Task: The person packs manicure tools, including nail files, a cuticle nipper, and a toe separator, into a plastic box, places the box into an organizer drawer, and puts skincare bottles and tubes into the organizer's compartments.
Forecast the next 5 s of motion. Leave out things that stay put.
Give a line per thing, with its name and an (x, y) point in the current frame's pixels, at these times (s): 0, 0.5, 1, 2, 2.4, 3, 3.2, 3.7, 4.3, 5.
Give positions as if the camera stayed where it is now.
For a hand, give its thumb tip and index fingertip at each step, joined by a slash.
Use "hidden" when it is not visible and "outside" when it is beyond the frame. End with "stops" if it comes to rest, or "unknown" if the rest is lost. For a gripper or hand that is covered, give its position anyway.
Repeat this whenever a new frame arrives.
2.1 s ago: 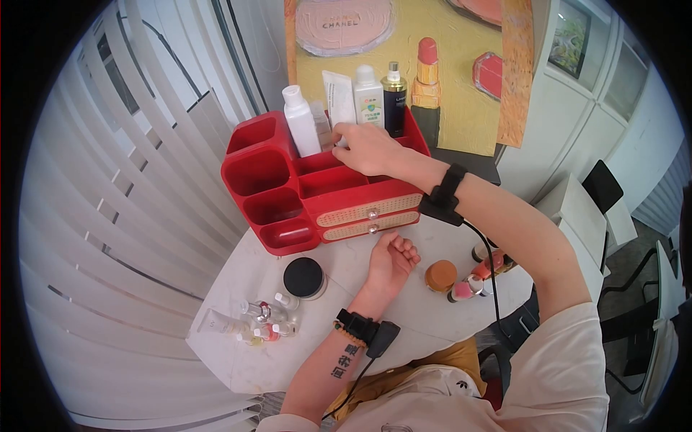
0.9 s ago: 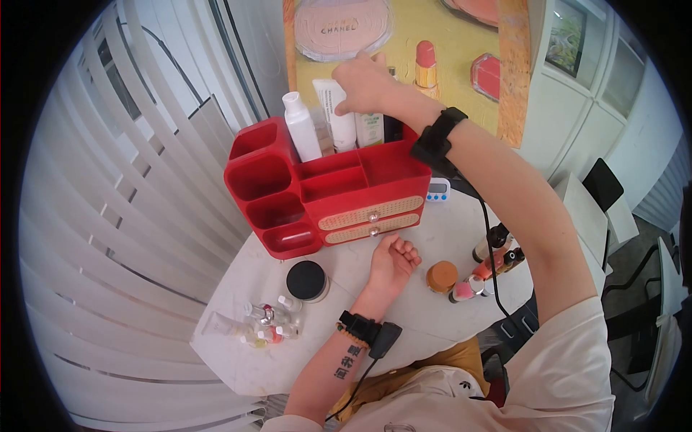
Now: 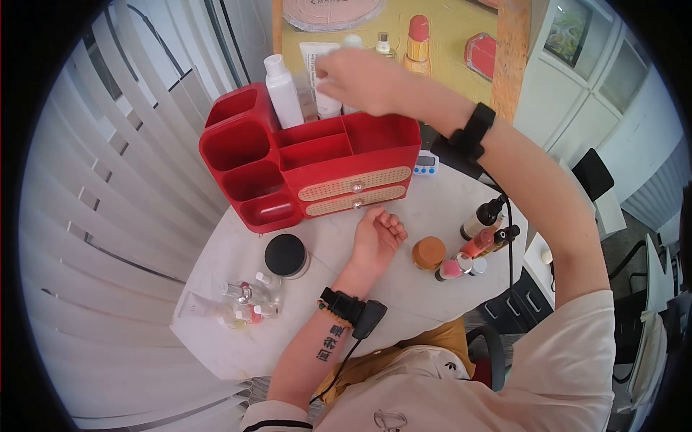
right hand: (322, 90)/(328, 76) (340, 127)/(377, 122) (341, 128)/(384, 121) (333, 127)/(351, 116) (321, 128)/(329, 119) (314, 132)/(315, 124) (314, 132)/(320, 127) (308, 131)/(316, 128) (316, 123)/(321, 118) (315, 425)/outside

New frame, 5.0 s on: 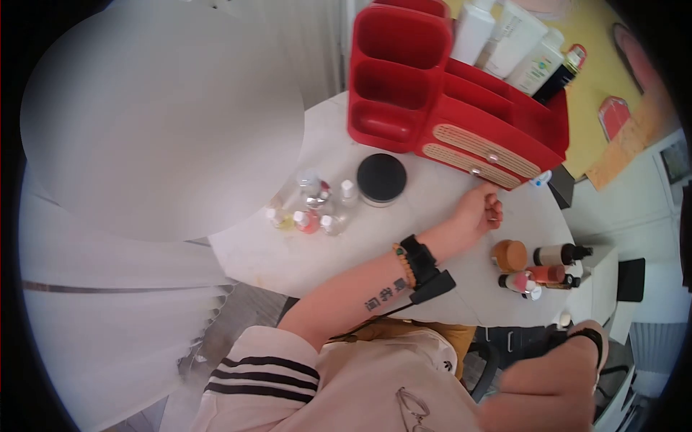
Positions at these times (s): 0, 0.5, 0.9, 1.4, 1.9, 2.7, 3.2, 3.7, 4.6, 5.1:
left hand: (494, 187)/(487, 202) (492, 185)/(483, 202) (479, 184)/(481, 197) (483, 193)/(488, 196) (485, 187)/(487, 201) (499, 218)/(498, 199) (501, 217)/(493, 198) (505, 208)/(495, 196) stops
right hand: (449, 428)/outside (407, 372)/(415, 362) (359, 375)/(369, 364) (360, 390)/(355, 379) (391, 413)/(392, 401) (399, 402)/(406, 388) (402, 400)/(406, 387) (404, 408)/(409, 390) (399, 403)/(402, 383) (398, 401)/(402, 383)

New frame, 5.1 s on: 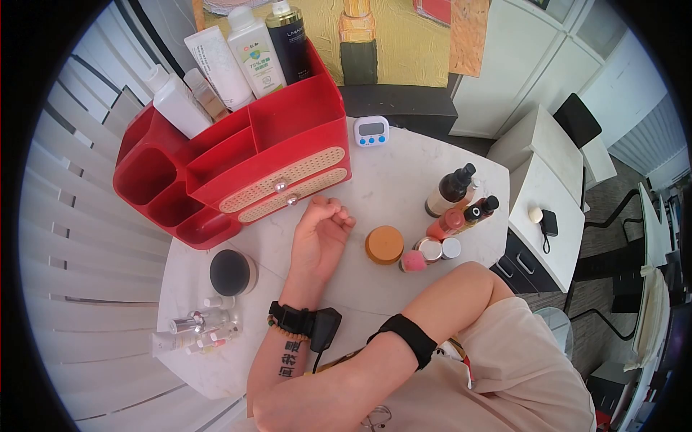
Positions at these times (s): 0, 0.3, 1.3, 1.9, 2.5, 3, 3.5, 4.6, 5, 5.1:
left hand: (332, 206)/(322, 206) (331, 207)/(321, 206) (324, 200)/(323, 207) (326, 201)/(315, 220) (316, 189)/(312, 222) (311, 194)/(308, 229) (336, 197)/(313, 225) (332, 195)/(315, 221) stops

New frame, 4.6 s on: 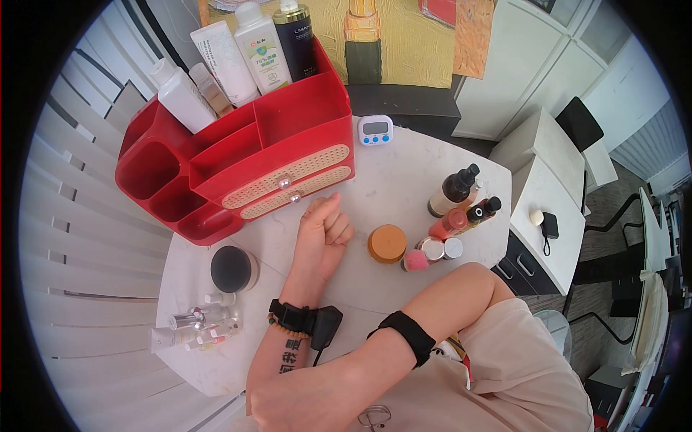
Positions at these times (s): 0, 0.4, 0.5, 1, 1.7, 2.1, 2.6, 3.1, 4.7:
small clear bottle with white cap: (221, 329) (221, 329) (221, 329) (221, 329) (221, 329) (214, 332) (187, 257) (174, 134) (120, 225)
right hand: outside/(294, 427) outside/(295, 427) outside/(294, 428) (300, 431)/(294, 417) (229, 373)/(205, 370) (225, 343)/(208, 347) (232, 357)/(215, 351) (162, 122)/(168, 110) (196, 364)/(184, 364)

